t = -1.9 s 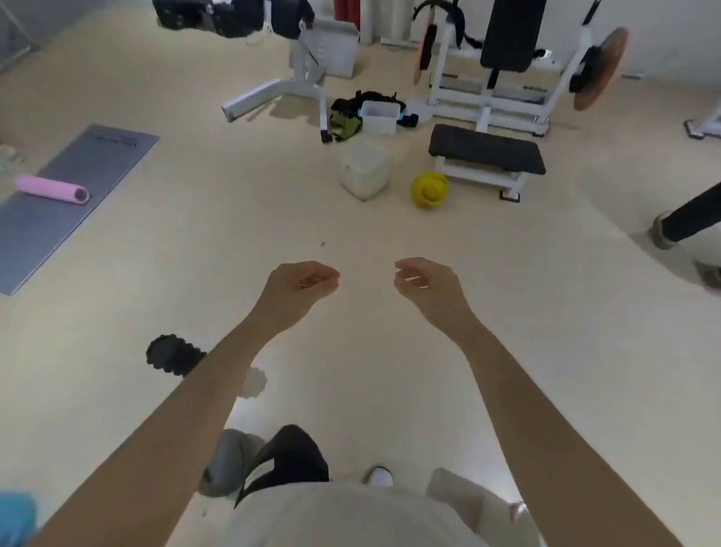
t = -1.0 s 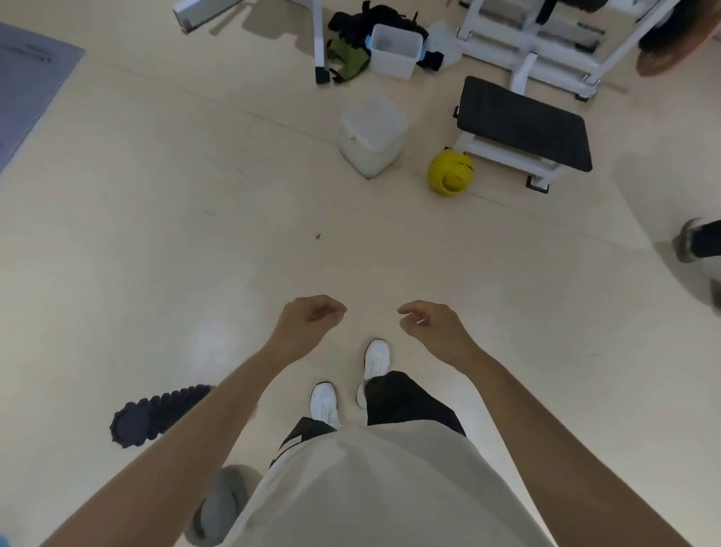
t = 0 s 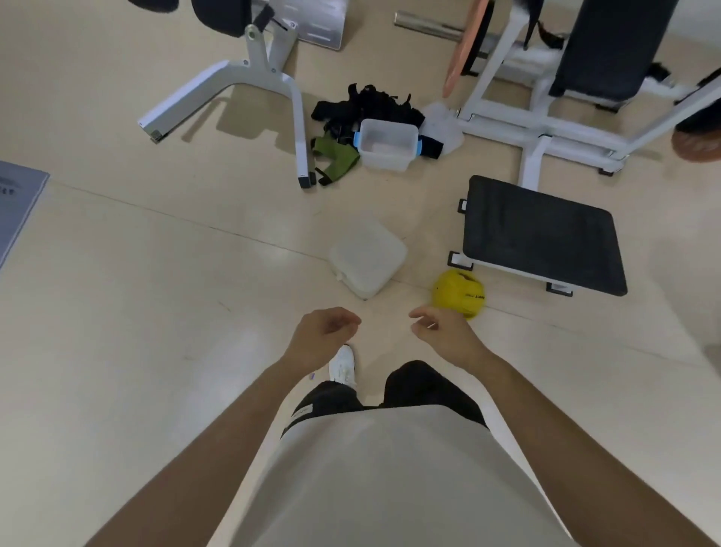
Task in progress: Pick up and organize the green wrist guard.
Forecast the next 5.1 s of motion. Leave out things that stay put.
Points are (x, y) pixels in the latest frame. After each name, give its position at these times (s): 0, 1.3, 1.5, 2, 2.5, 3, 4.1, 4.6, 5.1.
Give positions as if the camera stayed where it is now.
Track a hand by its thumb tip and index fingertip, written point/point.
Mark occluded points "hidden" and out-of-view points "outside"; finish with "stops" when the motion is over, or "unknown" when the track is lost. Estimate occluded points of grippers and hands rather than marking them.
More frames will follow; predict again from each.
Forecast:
green wrist guard: (335, 158) (335, 158) (335, 158) (326, 148) (333, 151) (348, 98) (365, 86) (381, 102) (355, 99)
left hand: (352, 327)/(361, 326) (372, 39)/(376, 42) (369, 68)/(372, 71) (352, 155)/(349, 141) (340, 130)/(337, 129) (353, 71)/(350, 68) (382, 62)/(382, 56) (398, 77)/(400, 69) (376, 59)/(373, 62)
right hand: (414, 327)/(409, 319) (418, 42)/(415, 45) (412, 65)/(410, 66) (378, 156)/(378, 155) (377, 152)/(379, 151) (361, 96)/(364, 81) (412, 85)/(413, 82) (404, 72)/(404, 71) (430, 65)/(430, 64)

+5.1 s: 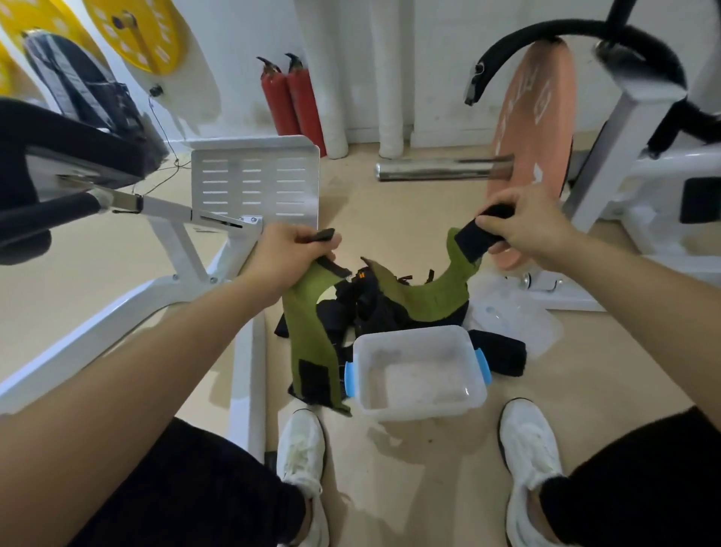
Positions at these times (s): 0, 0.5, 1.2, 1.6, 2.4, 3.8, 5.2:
green wrist guard: (310, 327) (335, 263) (344, 242) (362, 220) (358, 245) (386, 235) (354, 243)
green wrist guard: (437, 291) (392, 330) (381, 300) (402, 278) (407, 308) (446, 300) (386, 315)
left hand: (338, 238)/(335, 245) (304, 196)/(310, 205) (341, 248)/(340, 225) (355, 249)/(352, 255) (361, 244)/(352, 190) (373, 264)/(377, 244) (341, 226)/(343, 222)
right hand: (480, 221)/(478, 219) (369, 286)/(354, 268) (368, 218)/(371, 217) (387, 188)/(387, 189) (388, 214)/(383, 190) (412, 206)/(414, 198) (368, 216)/(374, 210)

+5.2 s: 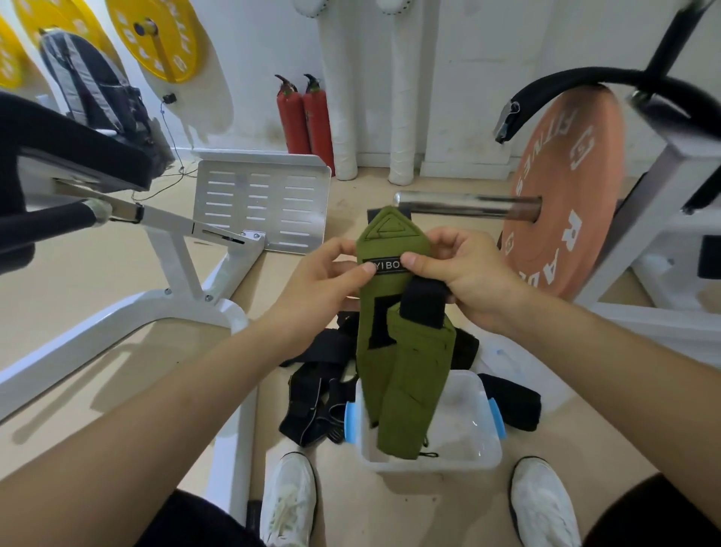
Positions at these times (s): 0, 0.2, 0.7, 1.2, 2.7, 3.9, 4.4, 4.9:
green wrist guard: (385, 288) (385, 277) (374, 287) (395, 257) (426, 271) (375, 337) (417, 329) (428, 319)
green wrist guard: (415, 372) (424, 356) (405, 375) (401, 351) (449, 340) hidden hidden hidden
left hand: (371, 266)/(371, 261) (362, 251)/(347, 231) (351, 246)/(363, 215) (371, 255)/(383, 215) (367, 266)/(379, 209) (384, 245)/(398, 245) (411, 263)/(393, 220) (415, 256)/(413, 236)
right hand: (402, 257)/(408, 250) (421, 242)/(431, 234) (425, 280)/(415, 265) (409, 279)/(403, 269) (439, 252)/(415, 228) (393, 278)/(400, 242) (426, 277)/(416, 245) (448, 221)/(437, 225)

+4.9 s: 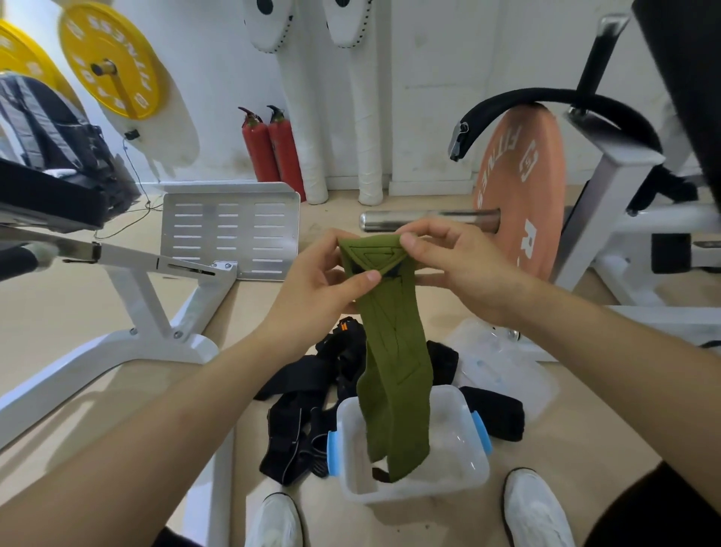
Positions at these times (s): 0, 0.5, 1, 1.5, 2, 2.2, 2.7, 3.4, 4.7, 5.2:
green wrist guard: (392, 338) (394, 344) (400, 369) (374, 367) (373, 332) (381, 344) (371, 352) (373, 346) (367, 342) (389, 328)
left hand: (374, 276)/(370, 257) (375, 263)/(369, 246) (370, 279)/(381, 285) (360, 307)/(359, 276) (358, 294)/(354, 260) (360, 296)/(357, 263) (357, 287)/(356, 274) (361, 286)/(353, 276) (366, 307)/(360, 265) (366, 300)/(373, 279)
right hand: (403, 239)/(394, 243) (395, 257)/(391, 230) (399, 284)/(387, 270) (391, 302)/(377, 272) (388, 280)/(378, 254) (392, 274)/(383, 262) (394, 281)/(379, 265) (393, 255)/(370, 264) (394, 277)/(372, 276) (393, 291)/(384, 260)

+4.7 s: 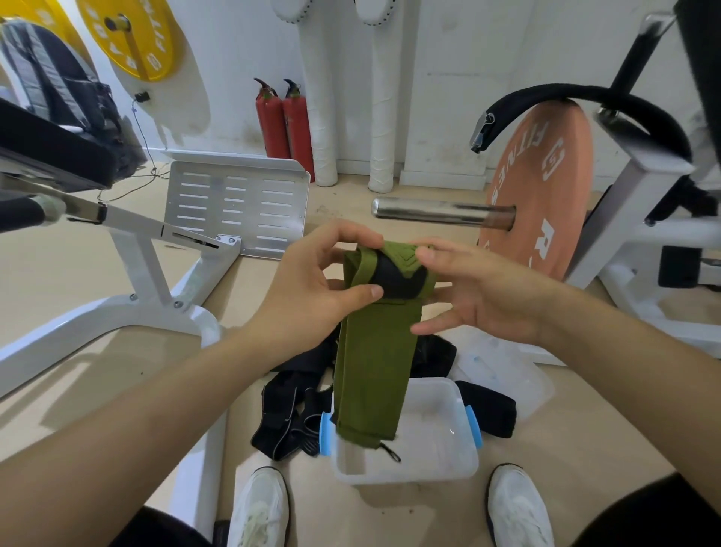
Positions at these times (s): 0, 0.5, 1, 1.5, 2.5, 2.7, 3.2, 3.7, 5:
green wrist guard: (379, 327) (401, 316) (399, 315) (387, 321) (386, 303) (387, 304) (389, 287) (379, 277) (385, 282)
left hand: (380, 291)/(379, 247) (380, 284)/(388, 264) (375, 271)/(385, 259) (392, 302)/(389, 252) (377, 278)/(371, 246) (384, 298)/(376, 250) (377, 270)/(384, 256) (371, 274)/(362, 236) (387, 301)/(376, 246)
right hand: (413, 263)/(388, 261) (409, 278)/(402, 245) (399, 294)/(396, 252) (411, 276)/(392, 257) (415, 254)/(391, 253) (412, 261)/(387, 260) (403, 294)/(402, 242) (413, 254)/(384, 254) (404, 272)/(389, 258)

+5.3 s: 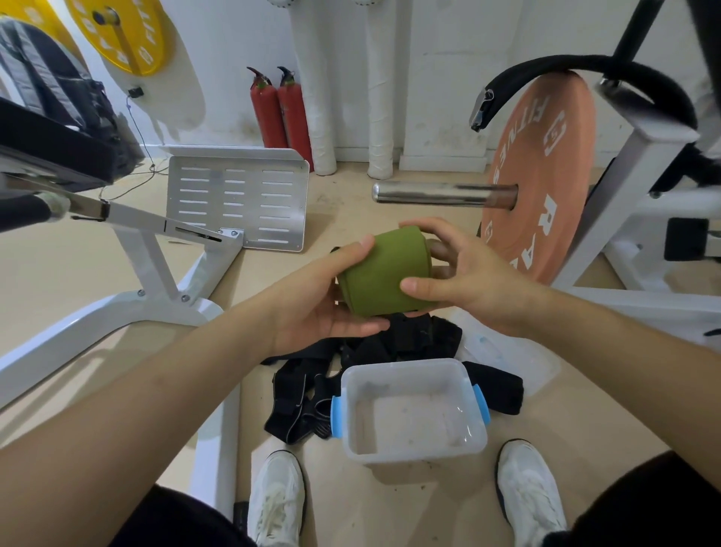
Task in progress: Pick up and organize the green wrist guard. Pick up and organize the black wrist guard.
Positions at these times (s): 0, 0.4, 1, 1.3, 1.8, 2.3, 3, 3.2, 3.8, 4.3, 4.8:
green wrist guard: (384, 271) (394, 350) (385, 383) (378, 406) (370, 414) stops
black wrist guard with grey trim: (290, 400) (290, 400) (290, 400) (290, 400) (290, 400) (290, 400) (297, 401) (283, 383) (254, 300) (323, 259) (371, 299)
black wrist guard with grey trim: hidden hidden hidden (324, 389) (324, 389) (324, 389) (318, 349) (316, 335) (308, 283) (405, 294) (433, 291)
left hand: (378, 245)/(390, 264) (397, 338)/(393, 330) (358, 372)/(352, 370) (348, 423)/(338, 402) (347, 425)/(340, 403) (311, 398)/(307, 386) (275, 387)/(282, 384) (275, 367)/(282, 370) (215, 266)/(227, 256) (287, 218)/(285, 189) (428, 251)/(432, 241)
right hand: (405, 288)/(399, 233) (402, 351)/(391, 337) (382, 391)/(389, 376) (373, 414)/(388, 399) (378, 418)/(387, 403) (385, 368)/(382, 363) (338, 362)/(336, 351) (303, 373)/(305, 347) (318, 272)/(313, 265) (423, 245)/(415, 232) (437, 241)/(427, 236)

